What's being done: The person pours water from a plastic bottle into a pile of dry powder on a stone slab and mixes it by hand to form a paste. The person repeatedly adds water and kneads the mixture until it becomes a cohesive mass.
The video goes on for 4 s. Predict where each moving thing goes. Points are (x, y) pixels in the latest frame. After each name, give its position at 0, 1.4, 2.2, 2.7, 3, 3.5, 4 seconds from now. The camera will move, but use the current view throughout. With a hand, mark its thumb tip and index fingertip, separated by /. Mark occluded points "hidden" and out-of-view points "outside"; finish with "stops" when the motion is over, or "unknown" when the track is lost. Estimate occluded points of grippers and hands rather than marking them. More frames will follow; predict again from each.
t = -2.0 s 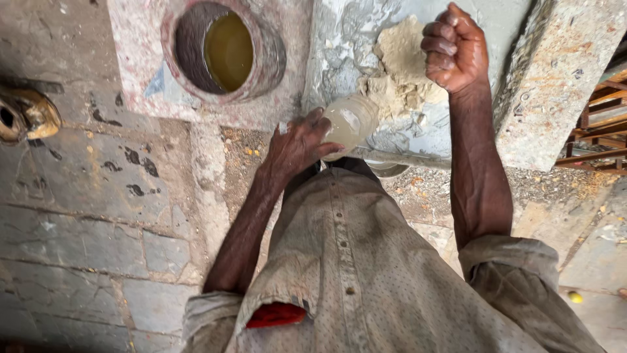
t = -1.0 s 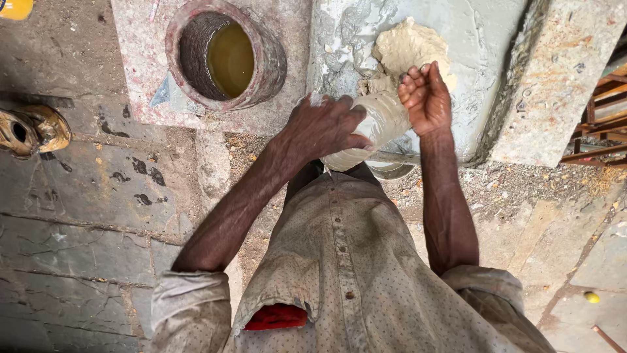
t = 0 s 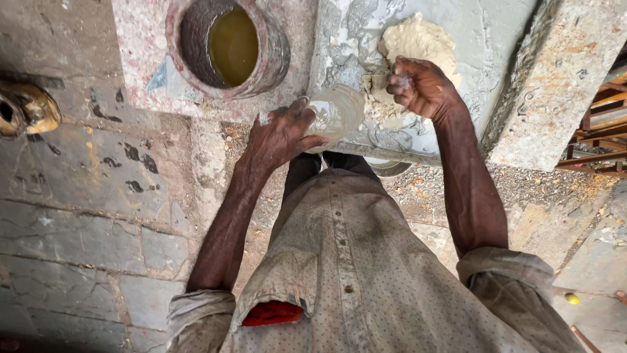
clear ribbed plastic bottle: (333, 116) (351, 141) (329, 140) (365, 129) (365, 136) (381, 126) (408, 120)
left hand: (324, 146)/(312, 116) (342, 164)/(333, 139) (320, 167)/(309, 140) (351, 156)/(343, 126) (349, 168)/(352, 132) (361, 157)/(354, 125) (421, 141)/(393, 103)
right hand: (397, 58)/(396, 71) (398, 79)/(396, 90) (403, 91)/(397, 87) (348, 165)/(367, 116) (353, 170)/(374, 123) (429, 107)/(423, 98) (462, 55)/(453, 65)

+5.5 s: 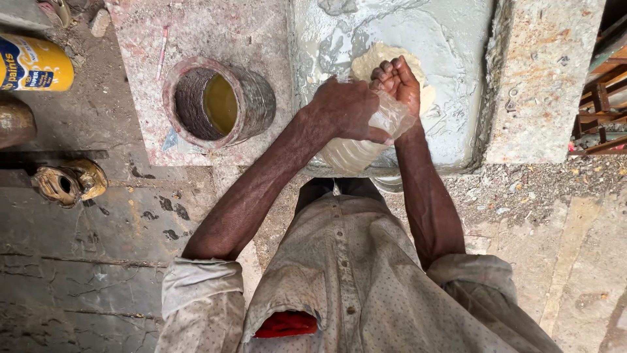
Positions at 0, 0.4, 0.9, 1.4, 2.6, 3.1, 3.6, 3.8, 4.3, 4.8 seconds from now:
clear ribbed plastic bottle: (367, 132) (353, 125) (332, 128) (334, 142) (319, 147) (322, 150) (320, 151) (318, 150) (321, 144) (322, 145)
cream-colored powder and paste mound: (386, 61) (386, 61) (386, 61) (386, 61) (386, 61) (386, 61) (388, 73) (386, 76) (392, 74) (397, 72)
left hand: (386, 145)/(349, 120) (346, 156)/(332, 131) (329, 157)/(316, 129) (337, 168)/(320, 142) (319, 175)/(304, 153) (320, 179)/(307, 157) (318, 178)/(306, 155) (318, 175)/(305, 154) (320, 171)/(304, 151) (321, 171)/(308, 150)
right hand: (403, 60)/(398, 70) (397, 57)/(398, 69) (394, 39)/(385, 51) (374, 107)/(370, 105) (384, 81)/(376, 94) (383, 113)/(388, 97) (371, 115)/(377, 101) (379, 119)/(380, 112) (376, 128)/(382, 119) (376, 121)/(382, 107)

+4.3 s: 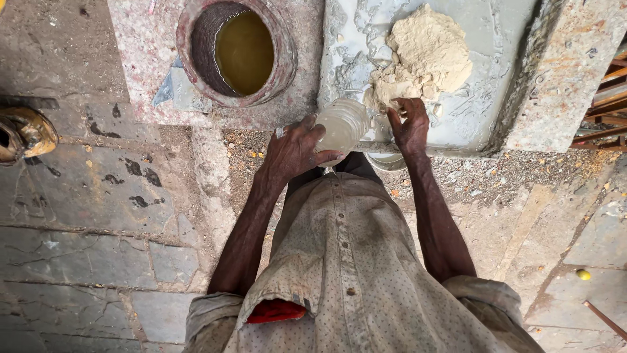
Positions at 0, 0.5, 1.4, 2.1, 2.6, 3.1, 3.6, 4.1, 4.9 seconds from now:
clear ribbed plastic bottle: (341, 128) (341, 130) (342, 129) (345, 131) (350, 130) (381, 145) (400, 127) (394, 122) (395, 126)
cream-colored powder and paste mound: (423, 57) (424, 54) (422, 61) (420, 60) (423, 64) (430, 69) (410, 61) (415, 62) (409, 66)
left hand: (338, 159)/(320, 133) (339, 159)/(324, 133) (343, 159)/(324, 133) (343, 160)/(326, 134) (349, 162)/(331, 134) (385, 169)/(360, 138) (399, 156)/(378, 124) (393, 153)/(374, 119) (391, 156)/(373, 124)
right hand: (388, 111)/(396, 102) (386, 103)/(396, 89) (396, 114)/(399, 105) (383, 108)/(395, 91) (398, 103)/(403, 94) (426, 100)/(412, 103) (432, 87)/(460, 64) (439, 108)/(446, 102) (442, 112)/(454, 105)

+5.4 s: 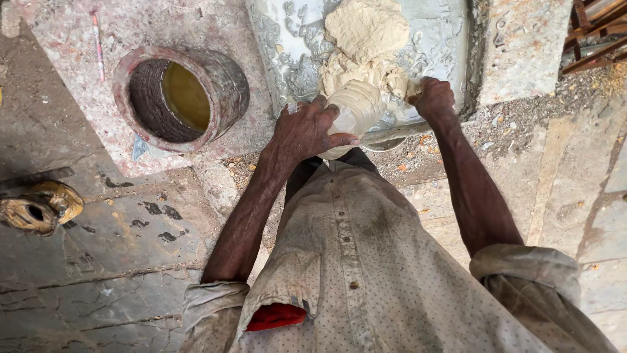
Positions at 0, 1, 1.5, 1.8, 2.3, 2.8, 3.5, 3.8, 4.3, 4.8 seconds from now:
clear ribbed plastic bottle: (351, 113) (346, 117) (350, 117) (347, 116) (345, 123) (343, 122) (336, 119) stops
cream-colored powder and paste mound: (367, 47) (367, 48) (364, 47) (365, 48) (366, 47) (354, 51) (360, 46) (363, 45) (367, 43) (370, 42)
left hand: (354, 144)/(332, 114) (352, 146)/(332, 117) (355, 148)/(332, 120) (351, 146)/(328, 118) (352, 151)/(329, 124) (350, 149)/(327, 123) (343, 147)/(319, 122) (340, 146)/(317, 121) stops
right hand: (409, 103)/(421, 94) (411, 98)/(422, 92) (394, 97)/(413, 85) (408, 96)/(413, 93) (406, 91)/(415, 84) (399, 89)/(403, 93) (381, 88)/(391, 60) (386, 92)/(390, 77) (386, 93)/(393, 79) (384, 92)/(391, 72)

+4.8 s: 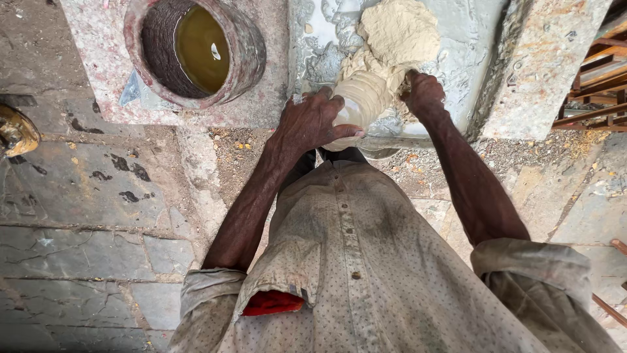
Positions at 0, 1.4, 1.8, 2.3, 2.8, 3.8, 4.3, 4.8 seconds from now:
clear ribbed plastic bottle: (358, 106) (331, 105) (324, 106) (318, 101) (318, 103) (328, 109) (326, 104) (330, 107)
cream-colored powder and paste mound: (396, 46) (388, 48) (398, 37) (400, 38) (406, 38) (391, 40) (385, 48) (387, 53)
left hand: (359, 134)/(336, 110) (335, 134)/(310, 111) (325, 137)/(300, 117) (323, 129)/(298, 110) (324, 132)/(297, 111) (334, 135)/(310, 107) (332, 132)/(307, 111) (335, 136)/(308, 114)
right hand: (398, 98)/(408, 80) (405, 86)/(409, 73) (365, 67)/(358, 57) (354, 71)/(358, 66) (366, 50)/(368, 53) (364, 94)/(374, 62) (408, 87)/(413, 82) (426, 64)/(432, 78)

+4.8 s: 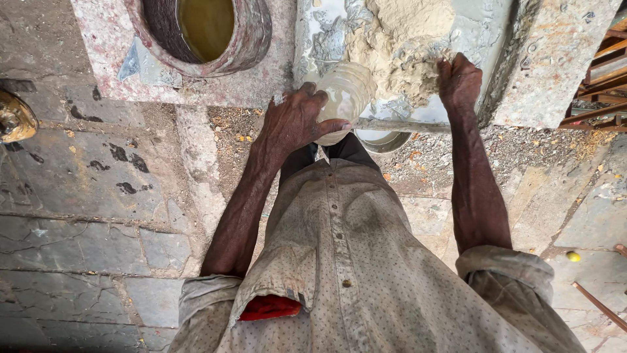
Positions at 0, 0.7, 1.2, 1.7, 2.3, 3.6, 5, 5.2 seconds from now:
clear ribbed plastic bottle: (343, 99) (352, 108) (369, 106) (382, 101) (379, 101) (397, 94) (356, 87) (352, 84)
cream-colored powder and paste mound: (402, 45) (402, 43) (410, 42) (411, 48) (409, 44) (420, 47) (419, 39) (416, 32)
left hand: (346, 130)/(319, 105) (354, 136)/(332, 110) (373, 137)/(352, 106) (379, 133)/(357, 102) (378, 135)/(355, 106) (396, 126)/(373, 94) (362, 119)/(335, 86) (359, 118)/(330, 92)
right hand: (442, 59)/(447, 73) (415, 98)/(423, 85) (417, 99)/(429, 82) (447, 102)/(458, 94) (430, 96)/(447, 91) (444, 83)/(456, 78) (373, 87)/(399, 53) (371, 93)/(393, 55)

